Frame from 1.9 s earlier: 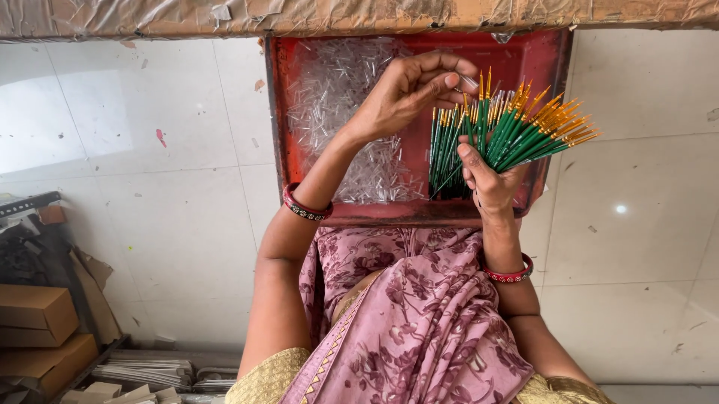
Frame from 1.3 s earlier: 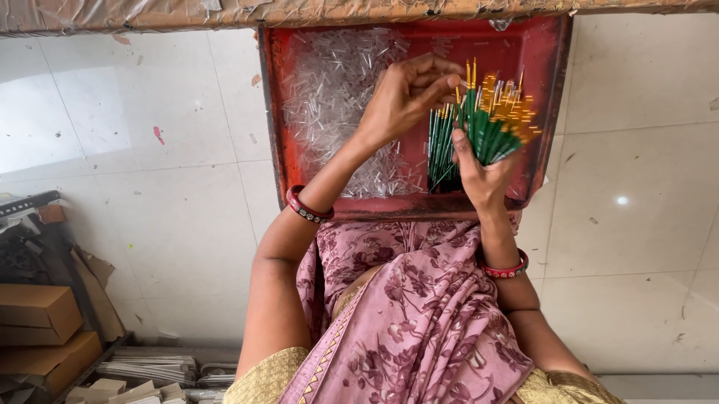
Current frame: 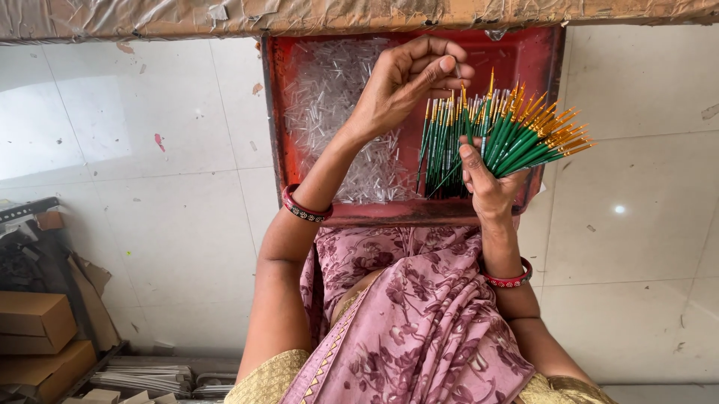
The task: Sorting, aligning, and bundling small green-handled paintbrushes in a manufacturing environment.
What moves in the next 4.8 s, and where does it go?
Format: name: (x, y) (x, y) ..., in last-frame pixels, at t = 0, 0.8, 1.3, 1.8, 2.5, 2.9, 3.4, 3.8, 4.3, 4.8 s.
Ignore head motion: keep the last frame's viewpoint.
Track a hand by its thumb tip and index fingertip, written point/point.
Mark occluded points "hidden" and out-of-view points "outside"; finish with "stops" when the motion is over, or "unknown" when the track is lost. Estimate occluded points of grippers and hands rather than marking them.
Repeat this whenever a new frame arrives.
bundle of green paintbrushes: (518, 138) (531, 131) (565, 142) (565, 147) (559, 157) (548, 153) (541, 157) (522, 145) (503, 147) (483, 164)
pile of capped green paintbrushes: (448, 148) (448, 148) (471, 147) (484, 142) (467, 157) stops
left hand: (444, 61)/(461, 55) (438, 108)/(439, 87) (461, 180)/(426, 132) (476, 159)/(452, 138) (486, 75)/(506, 55) (487, 104)/(509, 93) (468, 66)/(507, 65) (418, 57)/(462, 45) (339, 67)/(347, 46) (288, 63)/(260, 39)
right hand: (468, 147)/(476, 142) (495, 131)/(489, 133) (528, 133)/(516, 139) (525, 138)/(514, 142) (526, 143)/(517, 145) (515, 139)/(507, 142) (509, 143)/(499, 146) (502, 133)/(498, 133) (484, 138)/(477, 145) (460, 157)/(462, 154)

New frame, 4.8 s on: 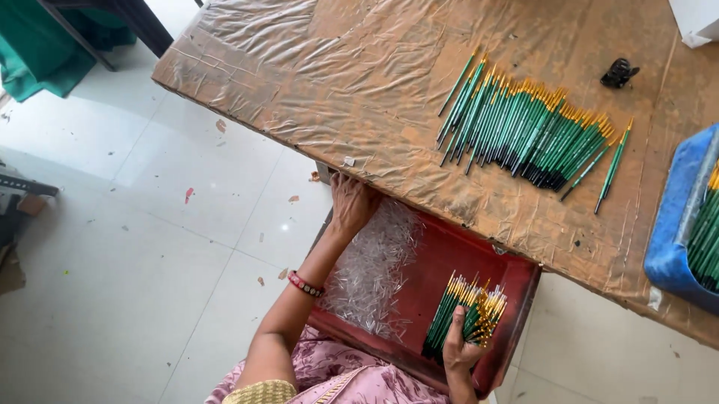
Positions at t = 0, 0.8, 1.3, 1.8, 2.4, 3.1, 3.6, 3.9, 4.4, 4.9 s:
bundle of green paintbrushes: (476, 322) (466, 304) (502, 315) (520, 323) (502, 304) (504, 335) (493, 326) (492, 321) stops
left hand: (380, 190)/(374, 170) (398, 168)/(383, 158) (390, 175)/(383, 160) (466, 214)/(471, 227) (368, 125)/(390, 107) (494, 38)/(544, 131) (504, 179)/(486, 231) (508, 178)/(487, 229) (509, 179)/(488, 225) (510, 178)/(492, 221)
right hand: (462, 308)/(463, 308) (453, 296)/(446, 306) (483, 304)/(475, 312) (498, 309)/(492, 312) (483, 295)/(470, 305) (484, 318)/(485, 315) (474, 310)/(477, 308) (473, 308)/(470, 309) (469, 307)/(463, 317) (470, 307)/(460, 320)

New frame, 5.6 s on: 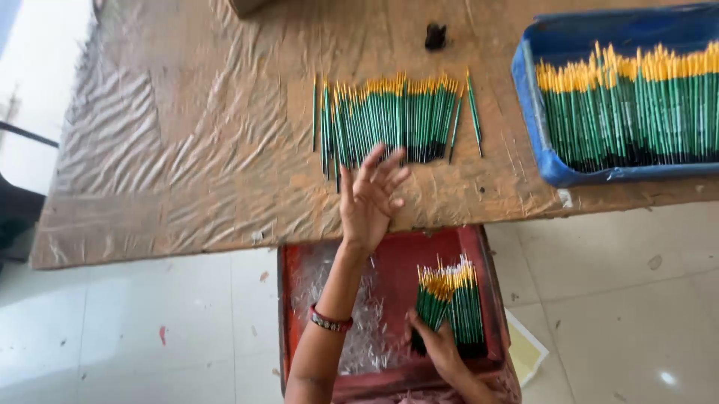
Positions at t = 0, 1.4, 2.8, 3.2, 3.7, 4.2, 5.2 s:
bundle of green paintbrushes: (433, 301) (417, 310) (444, 288) (453, 280) (458, 272) (440, 251) (452, 260)
left hand: (339, 166)/(383, 145) (567, 207)/(604, 228) (475, 230)/(490, 259) (445, 212)/(459, 250) (467, 308)/(469, 339) (474, 327)/(477, 332) (417, 332)/(425, 305)
right hand: (412, 313)/(407, 318) (397, 317)/(393, 321) (425, 286)/(417, 290) (439, 275)/(438, 273) (432, 271)/(429, 271) (421, 251)/(419, 250) (428, 257)/(427, 259)

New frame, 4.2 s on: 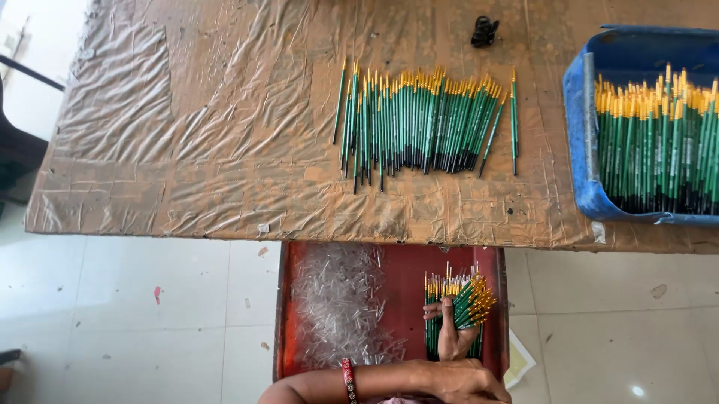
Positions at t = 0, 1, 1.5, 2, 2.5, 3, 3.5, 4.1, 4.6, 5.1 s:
bundle of green paintbrushes: (471, 305) (481, 310) (470, 296) (469, 299) (486, 298) (481, 291) (472, 288) (485, 287) (474, 300) (469, 313)
left hand: outside outside outside outside/(495, 395) outside (574, 381)/(587, 381) (547, 393)/outside (488, 401)/(484, 393) (509, 322)/(533, 316) (440, 245)/(486, 302)
right hand: (449, 300)/(446, 298) (454, 300)/(451, 301) (448, 292)/(440, 291) (444, 294)/(438, 295) (464, 292)/(458, 293) (472, 307)/(466, 307) (462, 286)/(457, 285) (463, 285)/(454, 285) (458, 294)/(452, 293) (446, 303)/(443, 297)

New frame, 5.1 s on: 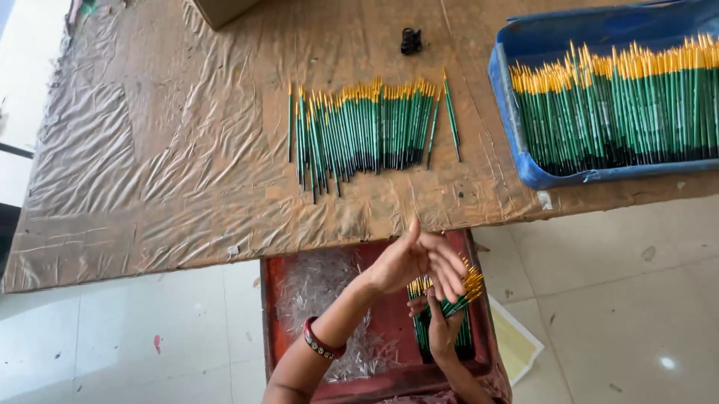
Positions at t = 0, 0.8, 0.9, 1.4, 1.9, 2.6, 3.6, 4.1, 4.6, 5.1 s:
bundle of green paintbrushes: (458, 292) (467, 284) (466, 275) (461, 278) (462, 276) (455, 279) (449, 276) (455, 267) (416, 275) (400, 282)
left hand: (407, 214)/(462, 263) (393, 248)/(413, 237) (380, 244)/(385, 243) (326, 232)/(336, 227) (337, 238)/(342, 232) (334, 236)/(336, 232) (336, 239)/(336, 236) (351, 244)/(349, 239) (396, 281)/(402, 276) (387, 280)/(393, 254)
right hand: (435, 286)/(430, 281) (442, 277)/(435, 276) (441, 278)/(434, 278) (438, 276)/(431, 275) (440, 275)/(432, 275) (435, 279)/(429, 279) (428, 278)/(422, 277) (434, 273)/(427, 276) (399, 288)/(403, 279) (389, 291)/(395, 280)

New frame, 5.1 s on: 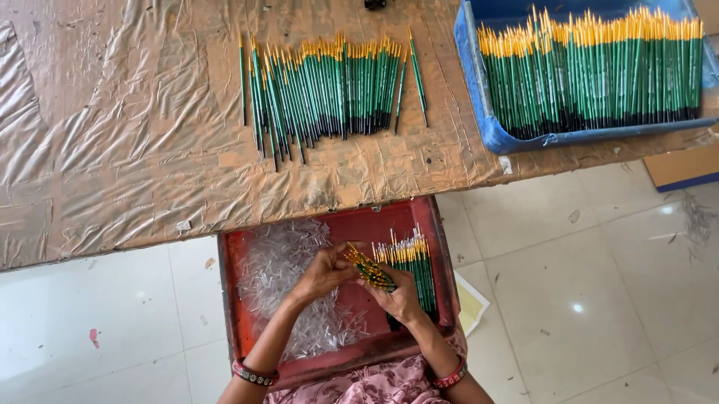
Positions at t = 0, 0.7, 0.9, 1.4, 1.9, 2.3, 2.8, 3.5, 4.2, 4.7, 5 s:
bundle of green paintbrushes: (372, 272) (369, 274) (370, 278) (368, 279) (382, 267) (377, 271) (435, 252) (446, 276) (438, 270) (441, 267) (444, 271)
left hand: (359, 272)/(363, 244) (355, 273)/(361, 250) (353, 278)/(370, 256) (357, 282)/(377, 264) (333, 244)/(320, 218) (364, 273)/(373, 249) (376, 277)/(374, 269) (379, 239)/(390, 230) (387, 245)/(383, 235) (380, 232)/(380, 229) (397, 238)/(386, 228)
right hand: (361, 282)/(366, 270) (367, 279)/(369, 262) (372, 283)/(372, 266) (370, 284)/(368, 264) (373, 274)/(376, 258) (372, 278)/(373, 262) (408, 263)/(402, 262) (408, 293)/(411, 283) (417, 268)/(421, 262) (421, 267)/(421, 264) (422, 269)/(419, 269)

